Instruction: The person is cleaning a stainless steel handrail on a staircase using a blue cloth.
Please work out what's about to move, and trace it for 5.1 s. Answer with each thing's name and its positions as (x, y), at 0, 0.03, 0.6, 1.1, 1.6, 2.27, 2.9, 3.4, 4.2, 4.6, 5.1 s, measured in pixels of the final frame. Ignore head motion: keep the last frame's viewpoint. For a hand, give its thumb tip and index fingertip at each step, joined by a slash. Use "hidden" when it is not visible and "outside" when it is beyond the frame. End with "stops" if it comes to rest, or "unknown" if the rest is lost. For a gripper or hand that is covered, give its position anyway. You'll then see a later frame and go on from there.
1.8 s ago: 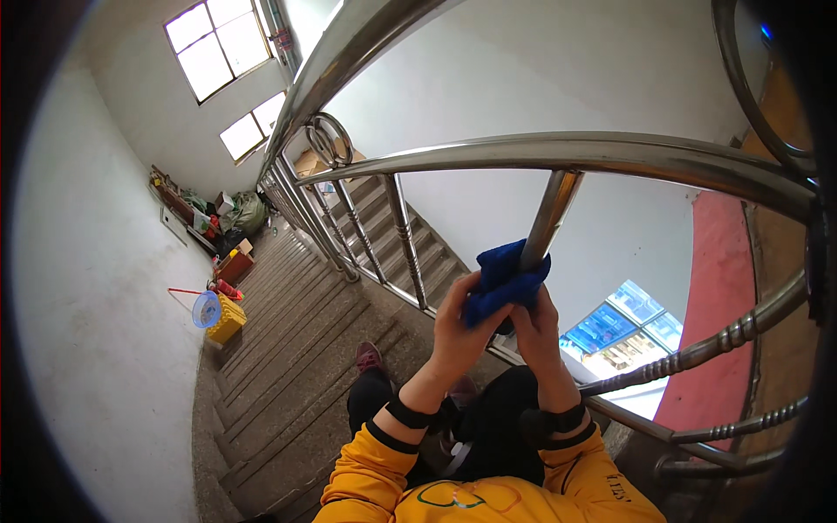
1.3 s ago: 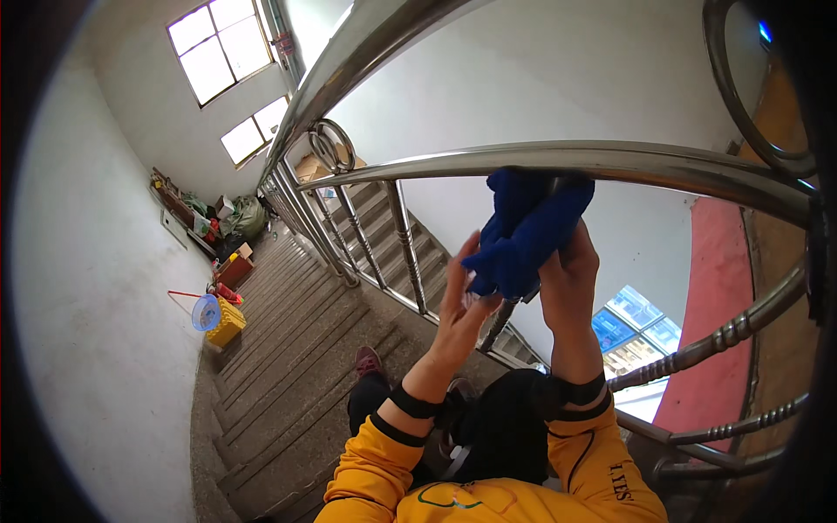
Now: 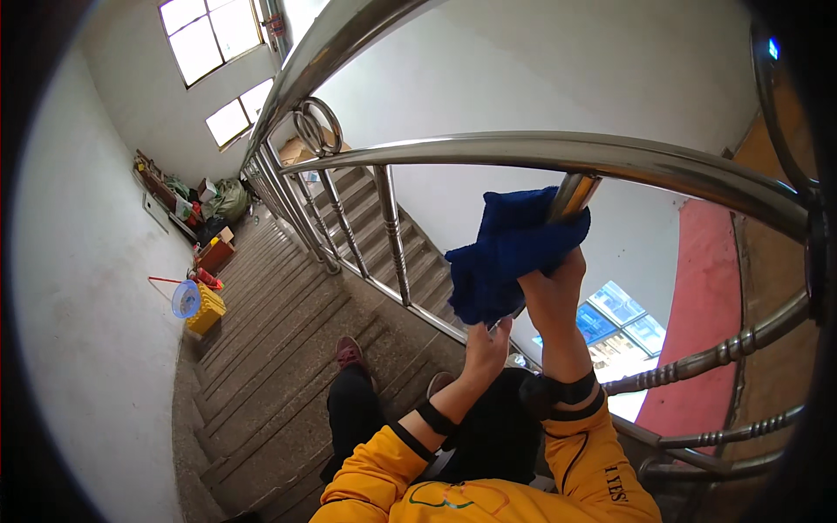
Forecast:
blue cloth: (513, 248) (513, 247) (495, 290) (493, 290) (479, 308) (462, 329) (462, 332) (468, 335) (466, 320) (506, 292) (512, 284)
left hand: (505, 315)/(501, 312) (505, 315)/(501, 312) (502, 337)/(498, 323) (473, 339)/(452, 314) (511, 325)/(478, 280) (525, 306)/(516, 297) (523, 304)/(515, 297) (521, 299)/(514, 295) (534, 301)/(516, 279) (497, 301)/(480, 271) (461, 290)/(487, 285)
right hand: (508, 249)/(529, 222) (509, 248)/(528, 222) (492, 293)/(503, 268) (493, 296)/(499, 273) unknown

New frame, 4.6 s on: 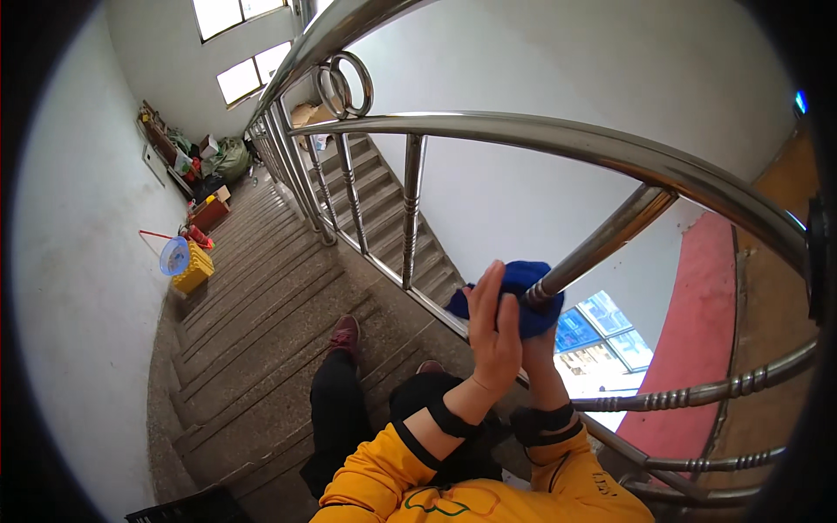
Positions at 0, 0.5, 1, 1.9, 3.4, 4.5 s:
blue cloth: (523, 294) (535, 288) (536, 277) (579, 237) (532, 278) (534, 276)
left hand: (516, 303)/(502, 269) (473, 285)/(499, 283) (518, 289)/(524, 287) (506, 289)/(525, 307) (498, 292)/(501, 278) (475, 290)/(499, 272)
right hand: (507, 304)/(518, 283) (521, 287)/(548, 261) (536, 271)/(566, 249) (572, 231)/(588, 218) (523, 276)/(542, 262) (532, 271)/(551, 257)

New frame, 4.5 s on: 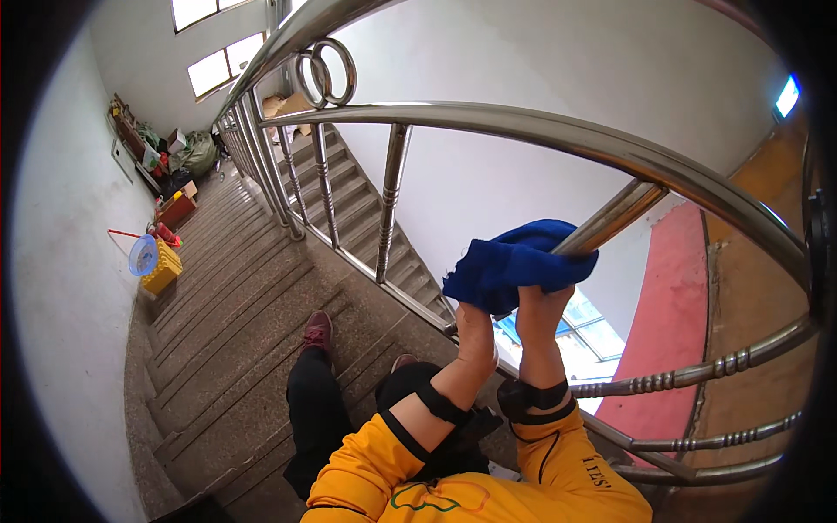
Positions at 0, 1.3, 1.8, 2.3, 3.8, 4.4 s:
blue cloth: (518, 267) (518, 270) (500, 283) (493, 288) (449, 308) (455, 306)
left hand: (457, 282)/(477, 264) (454, 281)/(474, 270) (473, 291)/(458, 259) (504, 295)/(487, 266) (526, 309)/(512, 268) (530, 309)/(513, 273)
right hand: (516, 262)/(534, 248) (504, 274)/(521, 261) (482, 293)/(484, 283) (489, 295)/(488, 278) (492, 302)/(466, 286) (509, 334)/(493, 315)

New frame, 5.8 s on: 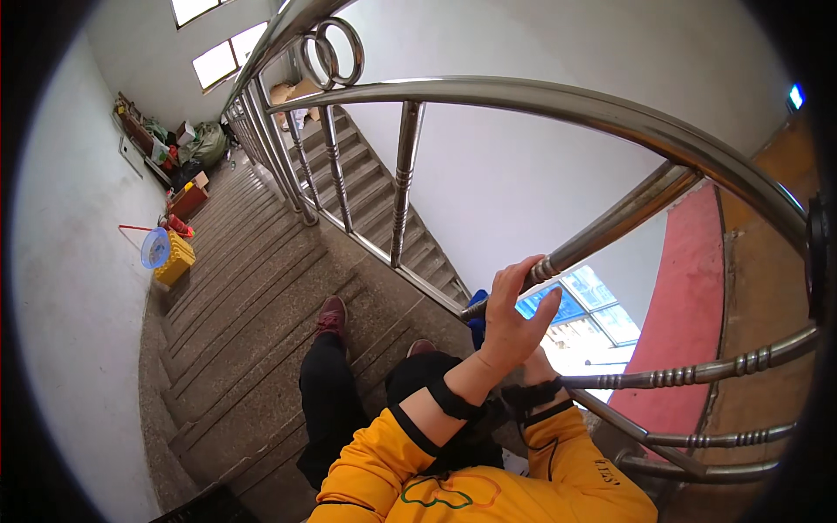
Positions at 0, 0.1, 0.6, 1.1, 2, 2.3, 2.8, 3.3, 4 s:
blue cloth: (477, 315) (475, 311) (473, 318) (472, 313) (539, 353) (469, 329) (475, 339) (468, 331) (471, 324)
right hand: (550, 299)/(553, 273) (547, 303)/(551, 278) (530, 322)/(540, 297) (516, 336)/(527, 312) (491, 347)/(499, 327) (465, 332)/(472, 313) (477, 341)/(485, 320) (476, 335)/(483, 315) (478, 332)/(484, 312)

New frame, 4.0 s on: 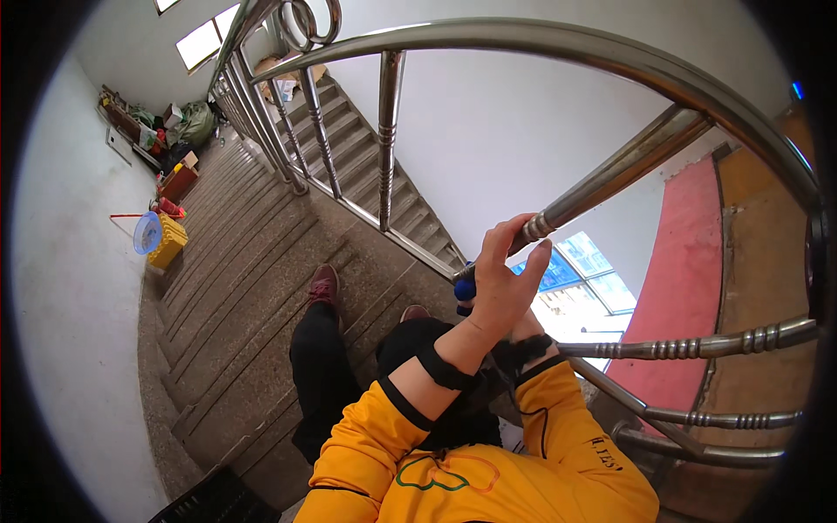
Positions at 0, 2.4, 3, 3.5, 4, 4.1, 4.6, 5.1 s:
blue cloth: (464, 289) (467, 294) (461, 292) (392, 251) (422, 271) (418, 269) (467, 257) (399, 281)
left hand: (544, 246)/(529, 217) (544, 248)/(531, 219) (542, 249)/(529, 215) (545, 272)/(525, 213) (517, 267)/(506, 221) (514, 264)/(509, 224) (434, 224)/(437, 211) (406, 296)/(409, 265)
right hand: (472, 297)/(478, 276) (470, 297)/(480, 276) (463, 304)/(472, 272) (413, 258)/(407, 227) (434, 267)/(430, 260) (429, 264)/(427, 256) (427, 272)/(422, 253) (379, 278)/(392, 266)

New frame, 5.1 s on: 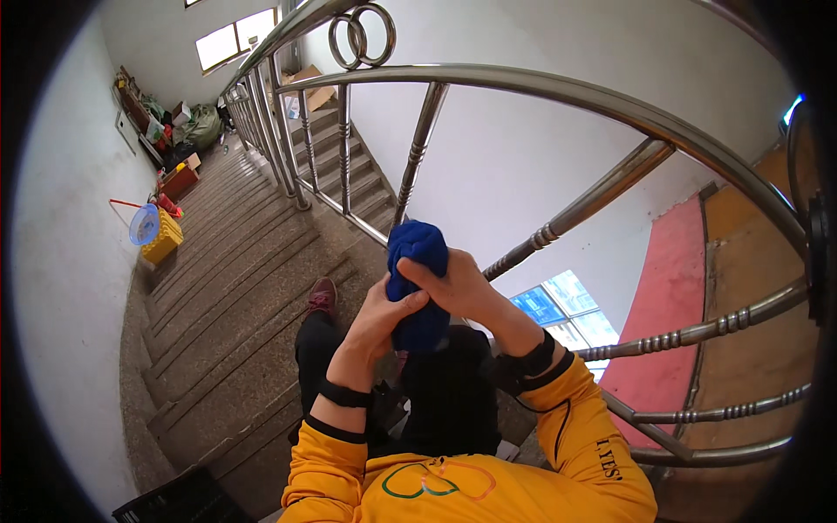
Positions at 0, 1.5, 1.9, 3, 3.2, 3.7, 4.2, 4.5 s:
blue cloth: (417, 280) (424, 289) (400, 274) (419, 255) (413, 250) (413, 246) (451, 292) (455, 294)
left hand: (424, 292)/(423, 270) (400, 275)/(421, 274) (377, 258)/(396, 255) (430, 264)/(420, 248) (418, 259)/(406, 250) (417, 257)/(406, 247) (455, 285)/(448, 283) (461, 275)/(460, 283)
right hand: (404, 273)/(411, 266) (511, 254)/(522, 241) (514, 252)/(518, 245) (513, 252)/(520, 245) (514, 251)/(519, 244) (513, 252)/(516, 246) (510, 250)/(514, 242) (505, 249)/(513, 242)

